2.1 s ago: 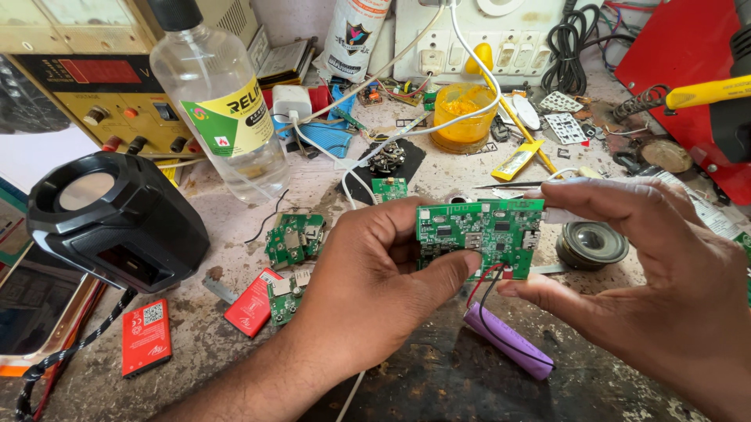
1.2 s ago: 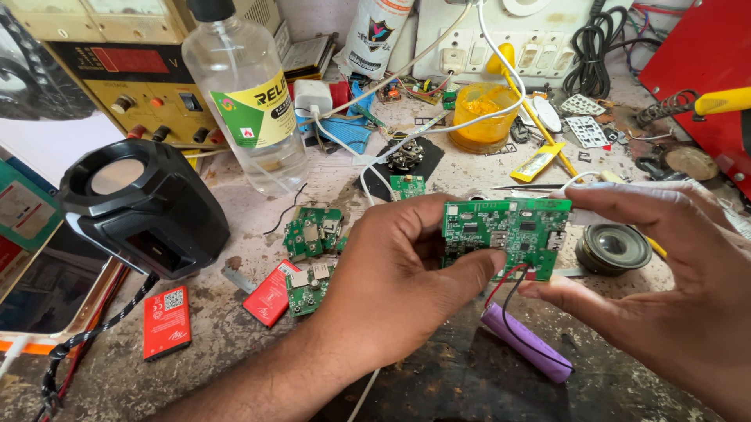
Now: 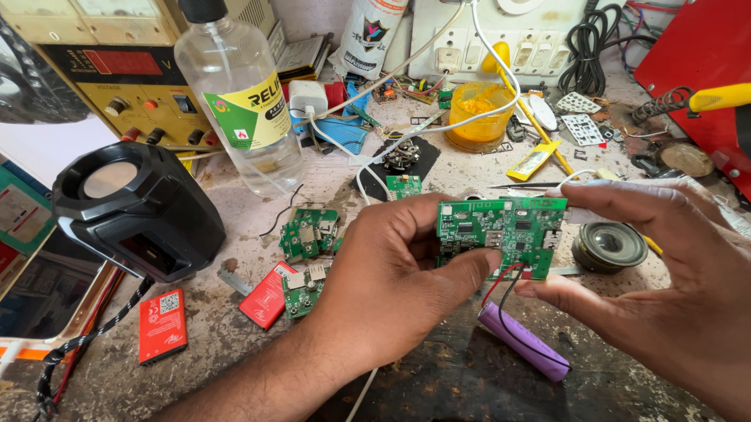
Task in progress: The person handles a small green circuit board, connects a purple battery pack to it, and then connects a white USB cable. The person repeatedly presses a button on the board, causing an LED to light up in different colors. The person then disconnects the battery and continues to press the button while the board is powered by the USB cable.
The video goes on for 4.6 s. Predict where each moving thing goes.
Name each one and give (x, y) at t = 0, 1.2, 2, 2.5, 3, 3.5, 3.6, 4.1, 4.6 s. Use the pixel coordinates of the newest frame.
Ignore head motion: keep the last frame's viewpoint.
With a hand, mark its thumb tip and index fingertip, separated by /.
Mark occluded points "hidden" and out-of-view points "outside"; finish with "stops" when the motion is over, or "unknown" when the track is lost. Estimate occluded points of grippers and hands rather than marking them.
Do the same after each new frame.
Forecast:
green circuit board with red and black wires: (532, 237) (528, 234) (544, 244) (547, 244) (550, 248) (531, 258) (532, 260) (527, 263) (527, 269)
green circuit board: (468, 229) (463, 224) (478, 252) (477, 251) (480, 253) (471, 248) (474, 251) stops
left hand: (492, 261)/(497, 244) (488, 255)/(489, 234) (499, 270)/(499, 230) (503, 269)/(501, 230) (502, 272)/(500, 236) (494, 278)/(493, 260) (494, 280)/(497, 258) (492, 282)/(494, 261) (494, 284)/(498, 265)
right hand: (538, 292)/(580, 192) (561, 281)/(593, 184) (591, 258)/(631, 178) (591, 258)/(632, 178) (596, 262)/(613, 186) (573, 265)/(574, 198) (573, 267)/(576, 202) (573, 268)/(570, 206) (565, 280)/(564, 203)

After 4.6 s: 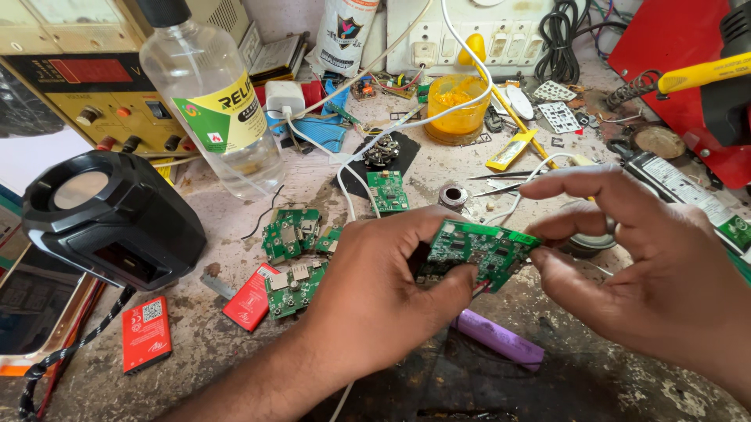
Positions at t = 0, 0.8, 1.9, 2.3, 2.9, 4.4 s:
green circuit board with red and black wires: (502, 254) (484, 245) (476, 254) (475, 253) (476, 256) (478, 265)
green circuit board: (448, 244) (428, 221) (450, 226) (450, 226) (454, 223) hidden
left hand: (469, 271)/(473, 253) (451, 246)/(461, 227) (483, 284)/(488, 257) (483, 283)/(485, 255) (479, 279)/(481, 251) (471, 305)/(469, 288)
right hand: (541, 263)/(536, 188) (540, 244)/(526, 222) (530, 266)/(521, 242) (528, 268)/(519, 246) (529, 266)/(521, 245) (529, 280)/(527, 257)

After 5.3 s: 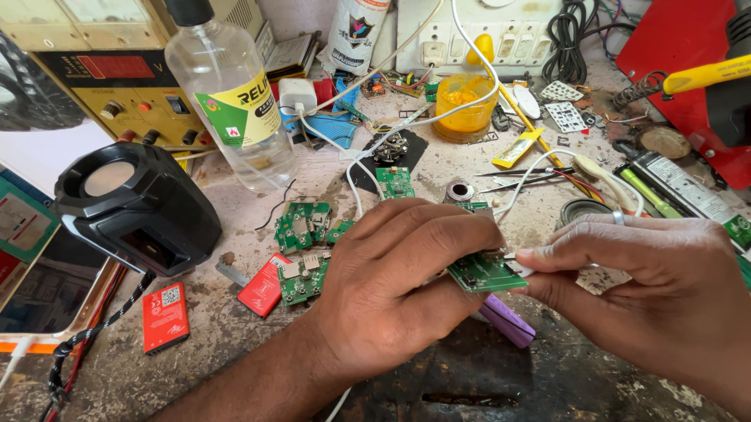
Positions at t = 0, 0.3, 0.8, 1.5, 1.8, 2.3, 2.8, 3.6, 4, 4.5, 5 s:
green circuit board with red and black wires: (487, 272) (487, 272) (481, 257) (490, 228) (494, 245) (501, 247) (499, 246) (500, 244) (497, 245) (493, 248) (492, 248)
green circuit board: (469, 209) (470, 210) (456, 203) (440, 195) (455, 212) (458, 223) (461, 226) (459, 225) (459, 228) stops
left hand: (471, 308)/(472, 284) (471, 306)/(473, 284) (470, 284)/(472, 271) (485, 259)/(457, 226) (489, 266)/(459, 259) (477, 258)/(474, 253) (476, 264)/(472, 262) (475, 258)/(468, 257) (486, 269)/(473, 263) (487, 276)/(474, 271) (487, 276)/(469, 274)
right hand: (532, 281)/(528, 253) (533, 282)/(528, 255) (528, 277)/(528, 252) (542, 233)/(538, 211) (526, 257)/(522, 230) (534, 242)/(526, 225) (529, 239)/(519, 229) (529, 241)/(516, 224) (529, 246)/(518, 232) (524, 250)/(510, 235) (525, 251)/(513, 236)

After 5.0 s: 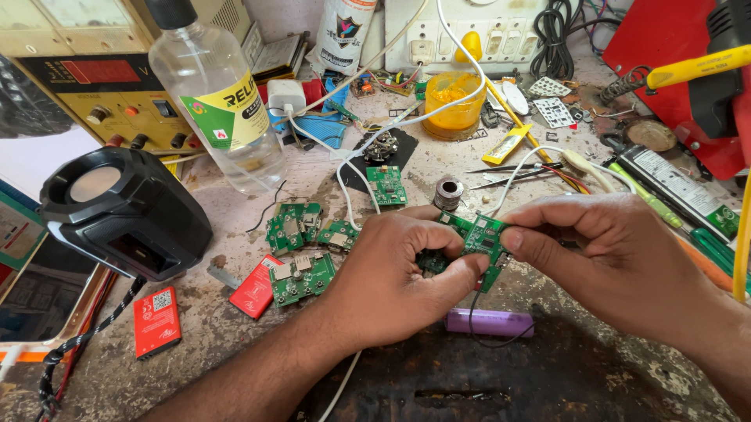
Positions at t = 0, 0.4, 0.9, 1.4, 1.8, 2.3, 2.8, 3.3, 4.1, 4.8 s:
green circuit board with red and black wires: (485, 244) (486, 244) (490, 241) (493, 246) (486, 242) (488, 244) (489, 243) (493, 247) (493, 247) (498, 221)
green circuit board: (449, 230) (451, 229) (448, 228) (453, 231) (448, 229) (450, 230) (451, 229) (454, 228) (449, 214) (445, 208)
left hand: (480, 272)/(462, 270) (482, 270)/(463, 271) (479, 268)/(465, 270) (484, 275)/(461, 274) (479, 270)/(458, 267) (481, 272)/(458, 270) (484, 272)/(457, 271) (483, 253)/(464, 266) (474, 247)/(465, 244) (473, 261)/(464, 230)
right hand: (518, 246)/(506, 232) (519, 246)/(509, 234) (520, 254)/(505, 228) (518, 260)/(512, 237) (523, 250)/(508, 230) (520, 247)/(506, 231) (523, 247)/(508, 230) (524, 244)/(510, 227) (522, 244)/(512, 224) (538, 234)/(531, 205)

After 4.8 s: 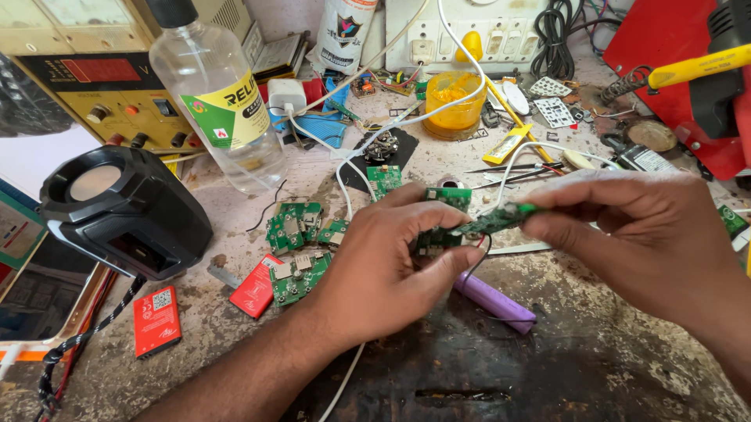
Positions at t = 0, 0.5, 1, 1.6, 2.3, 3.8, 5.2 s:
green circuit board with red and black wires: (498, 219) (489, 247) (482, 243) (494, 237) (489, 238) (480, 237) (483, 246)
green circuit board: (445, 206) (430, 190) (424, 178) (461, 197) (467, 217) (438, 193) (440, 201)
left hand: (472, 259)/(464, 229) (458, 253)/(444, 218) (439, 238)/(432, 211) (478, 258)/(475, 223) (464, 261)/(471, 244) (474, 244)/(461, 221) (468, 247)/(464, 230)
right hand: (536, 232)/(530, 203) (534, 271)/(540, 264) (529, 287)/(537, 272) (525, 253)/(529, 230) (515, 262)/(532, 251) (515, 239)/(507, 221) (512, 242)/(502, 223)

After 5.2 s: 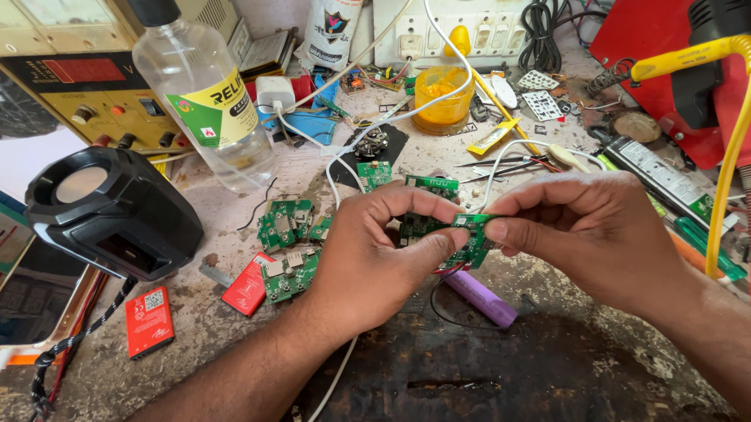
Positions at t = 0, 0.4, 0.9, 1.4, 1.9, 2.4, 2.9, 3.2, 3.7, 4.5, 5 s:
left hand: (455, 241)/(451, 224) (454, 242)/(451, 224) (454, 241)/(450, 226) (454, 244)/(452, 229) (456, 244)/(454, 229) (458, 240)/(455, 223) (445, 227)/(451, 211) (445, 228)/(451, 210) (455, 236)/(449, 224) (455, 243)/(446, 231) (451, 235)/(451, 215)
right hand: (499, 234)/(490, 216) (499, 235)/(490, 216) (499, 234)/(490, 217) (499, 235)/(490, 218) (499, 237)/(490, 218) (498, 238)/(489, 218) (506, 238)/(488, 196) stops

